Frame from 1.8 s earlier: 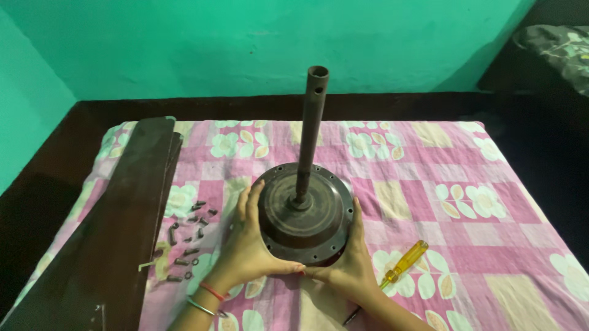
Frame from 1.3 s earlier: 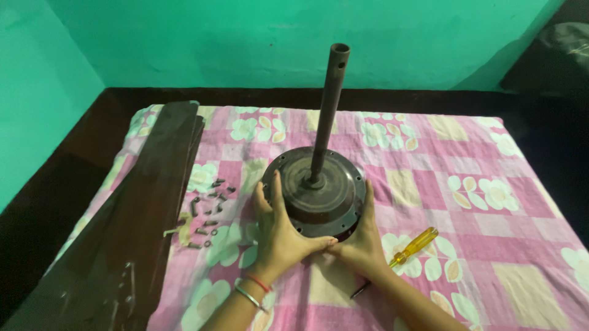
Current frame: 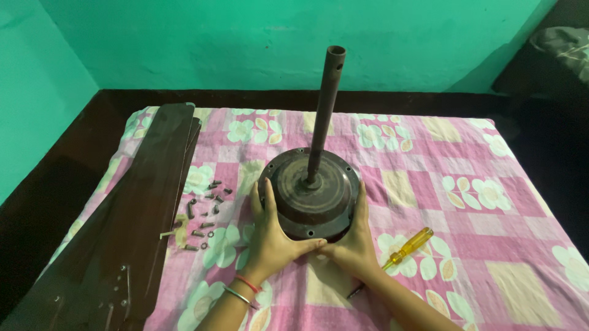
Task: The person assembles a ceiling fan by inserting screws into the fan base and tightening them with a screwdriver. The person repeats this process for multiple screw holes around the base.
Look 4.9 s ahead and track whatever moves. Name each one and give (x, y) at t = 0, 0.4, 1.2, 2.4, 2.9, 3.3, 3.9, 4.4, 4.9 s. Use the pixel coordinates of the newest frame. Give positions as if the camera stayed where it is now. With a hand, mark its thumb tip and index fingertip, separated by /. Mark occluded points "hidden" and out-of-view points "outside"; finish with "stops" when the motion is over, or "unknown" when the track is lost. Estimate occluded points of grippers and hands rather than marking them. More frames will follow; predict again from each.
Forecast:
dark round fan motor base with rod: (310, 191) (313, 196) (312, 208) (314, 195) (311, 192) (316, 193) (317, 191) (312, 192) (312, 195)
yellow-handled screwdriver: (397, 257) (403, 263) (323, 203) (316, 194) (325, 205) (305, 191) (302, 187) (338, 187) (333, 176)
left hand: (321, 243)/(261, 179) (290, 215)/(254, 186) (336, 206)/(326, 179) (326, 196)/(320, 144) (339, 202)/(339, 161) (317, 199)/(314, 157) (315, 187)/(308, 151) (356, 171)/(356, 192) (353, 160)/(347, 184)
right hand: (317, 246)/(365, 181) (398, 243)/(427, 214) (356, 206)/(358, 183) (313, 249)/(371, 188) (314, 249)/(367, 190) (311, 249)/(367, 190) (312, 246)/(360, 191) (315, 250)/(375, 187) (308, 250)/(372, 190)

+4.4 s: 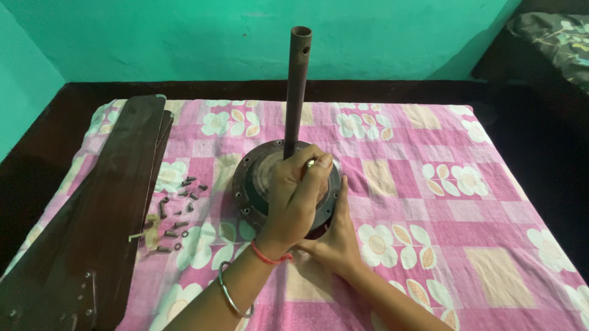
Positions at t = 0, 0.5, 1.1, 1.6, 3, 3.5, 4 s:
yellow-handled screwdriver: (308, 179) (303, 168) (281, 190) (270, 200) (217, 274) stops
left hand: (324, 162)/(325, 184) (321, 151)/(317, 176) (289, 154)/(289, 186) (242, 141)/(267, 181) (160, 218)/(157, 219) (164, 214)/(161, 216) (194, 217)/(193, 217)
right hand: (291, 244)/(351, 177) (284, 244)/(347, 181) (284, 246)/(330, 187) (296, 244)/(294, 224) (189, 239)/(182, 231) (181, 236)/(176, 230) (218, 245)/(205, 231)

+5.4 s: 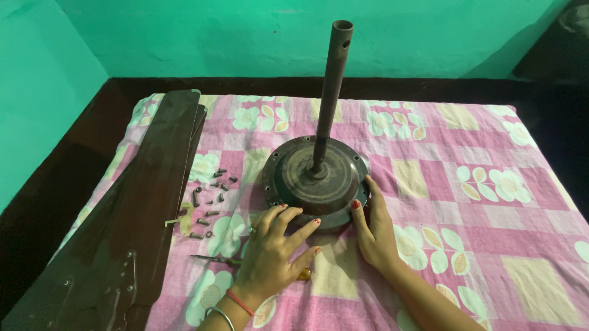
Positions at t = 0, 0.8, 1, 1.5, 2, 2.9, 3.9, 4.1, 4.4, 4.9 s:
small dark screw: (203, 222) (203, 222) (203, 222) hidden hidden (210, 199) (319, 216) (321, 217) stops
left hand: (317, 250)/(316, 222) (315, 251)/(314, 219) (304, 236)/(296, 209) (195, 209)/(195, 205) (194, 223)/(196, 224) (220, 208)/(221, 199) (313, 220)/(311, 211) (315, 222)/(313, 214) (316, 224)/(316, 214) (318, 226)/(318, 217)
right hand: (355, 204)/(368, 176) (355, 203)/(369, 177) (356, 202)/(369, 176) (305, 234)/(304, 201) (214, 247)/(211, 232) (292, 215)/(288, 205) (360, 209)/(365, 181) stops

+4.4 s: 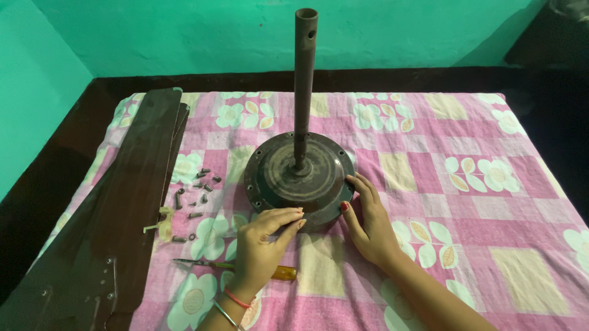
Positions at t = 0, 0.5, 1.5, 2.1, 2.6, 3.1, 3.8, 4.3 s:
yellow-handled screwdriver: (237, 267) (237, 267) (247, 271) (250, 194) (278, 161) (271, 154) (277, 157) (284, 156)
small dark screw: (303, 217) (303, 221) (289, 230) (289, 230) (289, 230) (288, 218) (289, 218) hidden
left hand: (300, 223)/(299, 213) (302, 225)/(301, 216) (264, 278)/(263, 259) (261, 199)/(242, 149) (291, 162)/(268, 101) (294, 151)/(265, 104) (297, 151)/(270, 104) (302, 153)/(280, 104)
right hand: (344, 205)/(350, 175) (344, 205)/(349, 176) (347, 204)/(352, 177) (353, 201)/(356, 180) (299, 165)/(301, 150) (301, 167)/(303, 153) stops

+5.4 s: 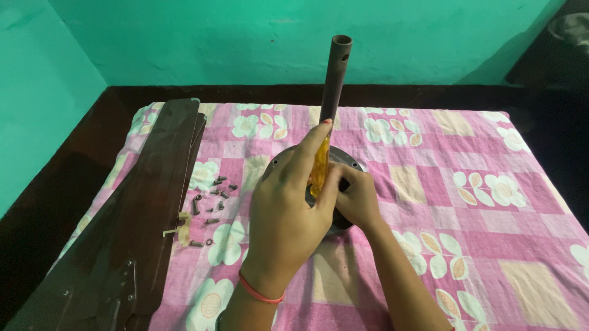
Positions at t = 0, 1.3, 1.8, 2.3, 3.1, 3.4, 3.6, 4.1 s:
dark round fan motor base with rod: (317, 188) (316, 188) (316, 187) (321, 187) (328, 204) (331, 206) (333, 207) (330, 198)
yellow-handled screwdriver: (319, 175) (320, 178) (322, 179) (329, 182) (338, 188) (338, 190) stops
left hand: (339, 171)/(327, 124) (338, 170)/(330, 128) (338, 168)/(333, 129) (344, 172)/(337, 133) (353, 171)/(350, 139) (357, 168)/(354, 134) (355, 165)/(356, 132) (345, 171)/(348, 140)
right hand: (324, 182)/(322, 165) (325, 182)/(322, 167) (324, 184)/(328, 180) (324, 182)/(324, 175) (323, 185)/(322, 166) (320, 193)/(323, 167) (322, 193)/(326, 165) (324, 194)/(329, 166)

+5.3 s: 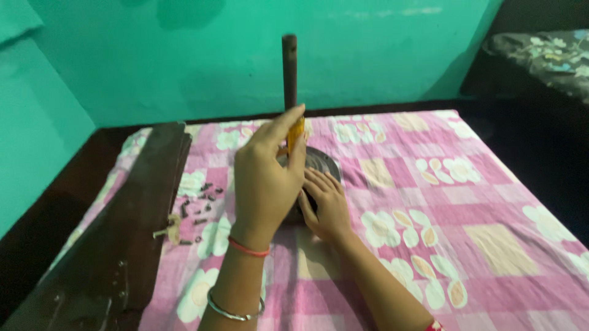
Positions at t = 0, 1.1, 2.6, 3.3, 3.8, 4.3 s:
yellow-handled screwdriver: (296, 154) (287, 147) stops
left hand: (305, 132)/(303, 106) (292, 125)/(289, 98) (301, 128)/(295, 95) (302, 137)/(293, 92) (301, 137)/(289, 96) (300, 138)/(288, 102)
right hand: (301, 193)/(298, 177) (300, 218)/(296, 208) (296, 217)/(295, 206) (296, 220)/(294, 207) (297, 224)/(295, 208) (297, 225)/(294, 208)

